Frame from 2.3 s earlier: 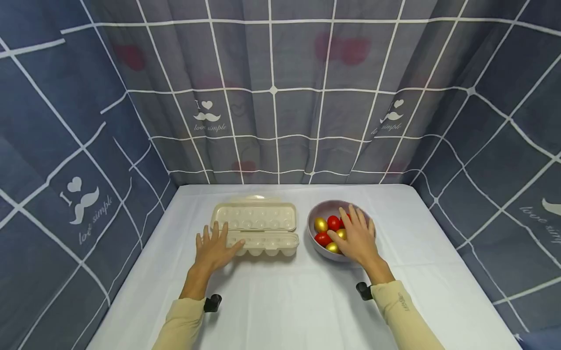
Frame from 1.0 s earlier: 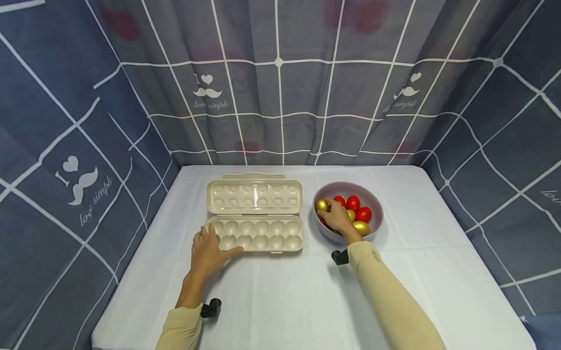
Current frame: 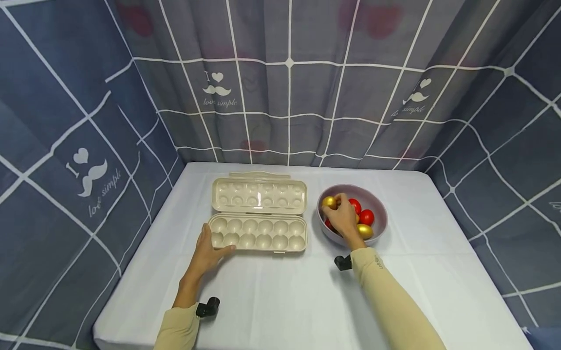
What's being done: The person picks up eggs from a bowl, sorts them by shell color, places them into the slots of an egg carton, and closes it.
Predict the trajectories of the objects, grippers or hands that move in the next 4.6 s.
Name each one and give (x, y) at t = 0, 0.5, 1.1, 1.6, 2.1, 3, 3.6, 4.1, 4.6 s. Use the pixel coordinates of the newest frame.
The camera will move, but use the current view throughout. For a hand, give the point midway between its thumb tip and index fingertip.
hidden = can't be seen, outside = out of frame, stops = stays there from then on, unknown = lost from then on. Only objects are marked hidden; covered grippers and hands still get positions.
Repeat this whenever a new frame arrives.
gold egg: (330, 202) (330, 199) (294, 202) (255, 224) stops
right hand: (328, 204) (329, 201) (289, 203) (250, 226) (246, 225) (246, 229) (269, 217) (314, 207) (344, 215)

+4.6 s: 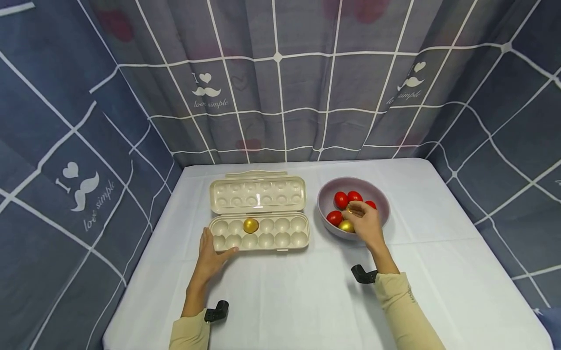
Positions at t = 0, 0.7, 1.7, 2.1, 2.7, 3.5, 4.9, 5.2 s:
gold egg: (346, 226) (345, 225) (340, 221) (340, 215) (341, 212) (335, 206) (303, 215) (288, 219)
right hand: (345, 209) (341, 217) (338, 220) (340, 213) (342, 210) (336, 204) (303, 214) (287, 218)

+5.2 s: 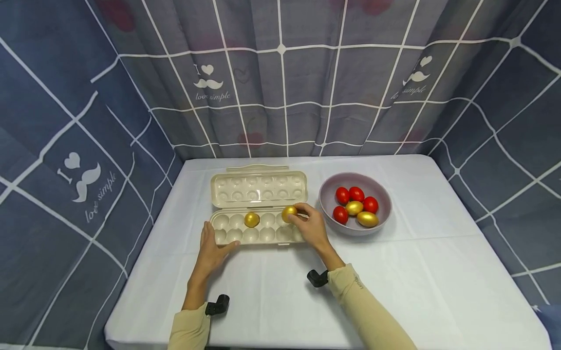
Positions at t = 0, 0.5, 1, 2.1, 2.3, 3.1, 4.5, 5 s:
gold egg: (289, 214) (272, 217) (267, 218) stops
right hand: (288, 213) (270, 216) (262, 219) (287, 212) (304, 208) (350, 201) stops

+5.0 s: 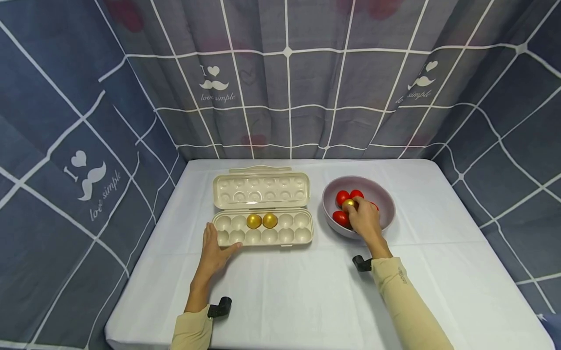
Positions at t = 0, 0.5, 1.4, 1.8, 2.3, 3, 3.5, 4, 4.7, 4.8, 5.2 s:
gold egg: (349, 205) (345, 203) (316, 202) (291, 215) (284, 219) stops
right hand: (350, 203) (347, 201) (317, 201) (290, 214) (281, 219) (282, 217) (286, 217) (312, 217) (359, 213) (362, 212) (363, 217)

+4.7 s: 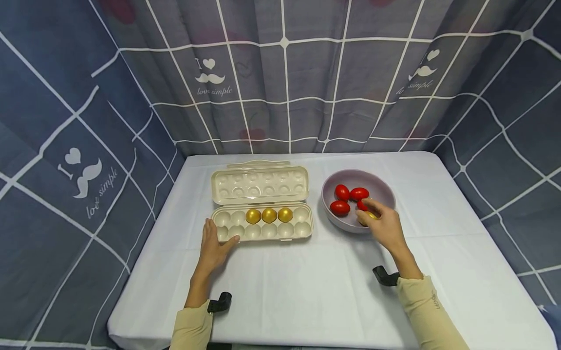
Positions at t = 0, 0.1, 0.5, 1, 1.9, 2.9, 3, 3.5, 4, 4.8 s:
gold egg: (368, 218) (367, 218) (365, 218) (355, 216) (349, 214) (350, 203) (349, 202) (323, 202) (302, 210) (300, 213)
right hand: (359, 207) (361, 207) (363, 211) (359, 218) (348, 217) (349, 206) (349, 204) (322, 205) (299, 214) (299, 214)

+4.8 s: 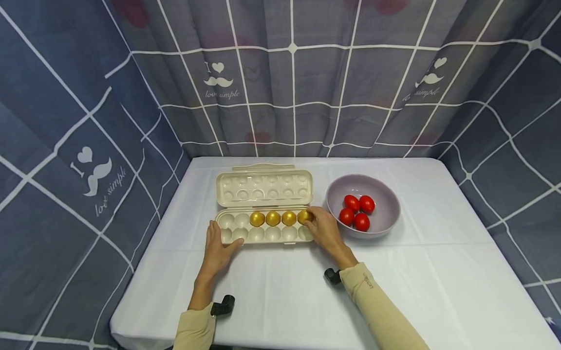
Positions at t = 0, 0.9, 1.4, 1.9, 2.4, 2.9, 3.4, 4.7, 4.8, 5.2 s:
red egg: (347, 216) (347, 216) (347, 216) (347, 216) (350, 215) (347, 214) (341, 213) (339, 210) (340, 208) (342, 201)
right hand: (303, 218) (334, 208) (358, 210) (355, 213) (354, 214) (350, 213) (341, 213) (340, 212) (341, 211) (343, 203)

